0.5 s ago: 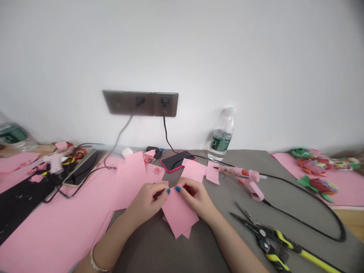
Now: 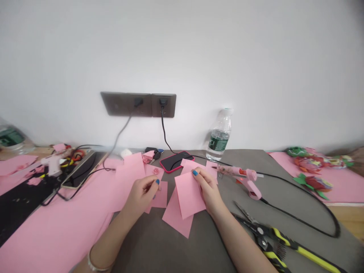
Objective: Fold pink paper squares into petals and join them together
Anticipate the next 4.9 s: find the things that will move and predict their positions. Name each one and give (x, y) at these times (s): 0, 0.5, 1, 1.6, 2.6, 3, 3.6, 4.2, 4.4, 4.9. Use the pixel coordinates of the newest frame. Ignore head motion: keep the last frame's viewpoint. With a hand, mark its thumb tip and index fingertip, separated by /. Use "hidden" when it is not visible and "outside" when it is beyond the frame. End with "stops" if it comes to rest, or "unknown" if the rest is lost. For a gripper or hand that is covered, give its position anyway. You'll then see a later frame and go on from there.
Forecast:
pink paper sheet: (191, 194) (173, 184) (173, 199) (176, 206) (175, 236) (174, 243) (176, 243) (177, 239) (175, 221) (170, 181)
left hand: (157, 183)/(155, 193) (161, 178)/(156, 193) (170, 194)/(178, 182) (176, 215)/(175, 186) (178, 220)/(174, 209) (182, 223)/(170, 218) (183, 218)/(168, 224) (178, 210)/(168, 217) (169, 196)/(158, 203) (153, 171)/(151, 171)
right hand: (193, 170)/(195, 181) (180, 179)/(188, 186) (178, 188)/(180, 201) (177, 187)/(186, 200) (176, 223)/(178, 213) (179, 222)/(180, 222) (180, 218)/(186, 219) (180, 211)/(185, 214) (184, 206)/(190, 208) (192, 171)/(187, 170)

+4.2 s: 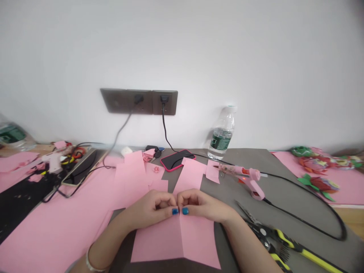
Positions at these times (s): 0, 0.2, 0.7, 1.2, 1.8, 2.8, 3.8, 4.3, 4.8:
pink paper sheet: (177, 238) (174, 221) (170, 180) (161, 174) (173, 184) (160, 198) stops
long pink paper strip: (189, 177) (189, 177) (189, 177) (189, 177) (189, 177) (184, 198) (178, 178) (176, 185) (179, 187)
left hand: (178, 209)/(168, 216) (168, 196)/(158, 202) (152, 169)/(151, 170) (142, 165)/(141, 172) (159, 168)/(173, 172) (176, 200)/(177, 179) (166, 180)/(168, 186) (172, 189)/(176, 180) (165, 181)/(171, 179)
right hand: (180, 211)/(185, 214) (184, 206)/(190, 207) (193, 170)/(188, 169) (203, 165)/(197, 175) (183, 177)/(188, 187) (190, 172)/(189, 191) (202, 169)/(199, 172) (178, 190)/(175, 192) (185, 181)/(186, 184)

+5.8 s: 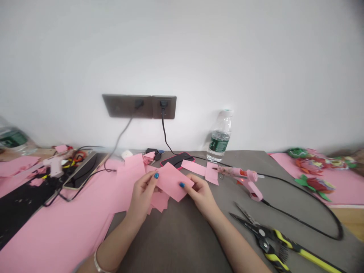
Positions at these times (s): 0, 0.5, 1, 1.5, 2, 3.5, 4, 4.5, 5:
long pink paper strip: (173, 182) (170, 183) (170, 183) (170, 183) (168, 183) (175, 196) (185, 227) (185, 221) (178, 211)
left hand: (159, 173)/(163, 177) (164, 177)/(165, 181) (164, 177)/(166, 175) (164, 176)/(166, 176) (160, 172)/(160, 184) (166, 180)/(161, 191) (176, 195)/(168, 207) (174, 195)/(169, 203) (168, 190)/(164, 197)
right hand: (181, 180)/(185, 188) (182, 178)/(187, 188) (182, 178)/(184, 185) (183, 178)/(185, 187) (185, 178)/(188, 191) (183, 181)/(185, 187) (193, 180)/(185, 196) (177, 194)/(178, 195) (183, 186)/(187, 186)

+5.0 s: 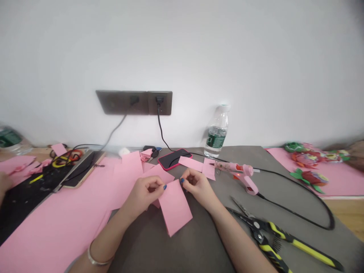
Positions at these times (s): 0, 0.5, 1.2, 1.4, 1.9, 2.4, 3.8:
long pink paper strip: (175, 207) (174, 207) (175, 200) (181, 199) (172, 188) (176, 205) (173, 215)
left hand: (165, 186)/(161, 193) (167, 186)/(163, 195) (164, 182)/(150, 191) (164, 188)/(154, 197) (155, 173)/(149, 192) (172, 192)/(169, 189) (174, 203)/(158, 209)
right hand: (180, 182)/(184, 182) (171, 191)/(182, 194) (175, 183)/(182, 189) (176, 183)/(184, 186) (177, 183)/(186, 189) (178, 188)/(178, 202) (185, 173)/(179, 180)

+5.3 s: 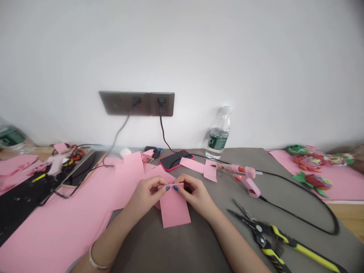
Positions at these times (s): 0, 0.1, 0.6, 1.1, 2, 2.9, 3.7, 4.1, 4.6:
long pink paper strip: (175, 206) (176, 209) (178, 208) (170, 210) (178, 205) (167, 192) (166, 184) (168, 186) (175, 210)
left hand: (167, 186)/(169, 191) (169, 188)/(170, 196) (163, 191)/(164, 198) (165, 189)/(163, 197) (164, 185)/(160, 187) (170, 191)/(174, 179) (163, 181)/(149, 188) (165, 181)/(160, 188) (166, 194)/(174, 190)
right hand: (174, 184)/(174, 189) (174, 186)/(174, 190) (179, 184)/(182, 187) (173, 190)/(178, 198) (177, 183)/(183, 189) (175, 190)/(182, 194) (180, 178)/(173, 177) (181, 179)/(182, 183) (181, 190)/(180, 193)

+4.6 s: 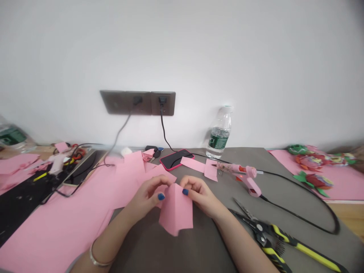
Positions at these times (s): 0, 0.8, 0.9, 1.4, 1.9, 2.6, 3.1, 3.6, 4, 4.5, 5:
long pink paper strip: (176, 209) (171, 232) (171, 230) (178, 240) (177, 225) (172, 180) (172, 181) (175, 175) (178, 181) (176, 185) (155, 174)
left hand: (167, 193)/(175, 190) (159, 222)/(167, 222) (161, 219)/(168, 220) (178, 217)/(165, 222) (174, 203)/(170, 212) (155, 169)/(152, 170) (148, 168)/(139, 180) (155, 170)/(156, 171) (163, 177)/(168, 175) (170, 186)/(171, 187) (147, 171)/(141, 180)
right hand: (182, 189)/(181, 192) (171, 206)/(171, 210) (173, 208)/(174, 213) (177, 214)/(184, 221) (179, 198)/(184, 207) (198, 165)/(199, 175) (199, 165)/(201, 178) (196, 169)/(195, 174) (186, 173)/(191, 180) (184, 174)/(190, 178) (190, 171)/(189, 163)

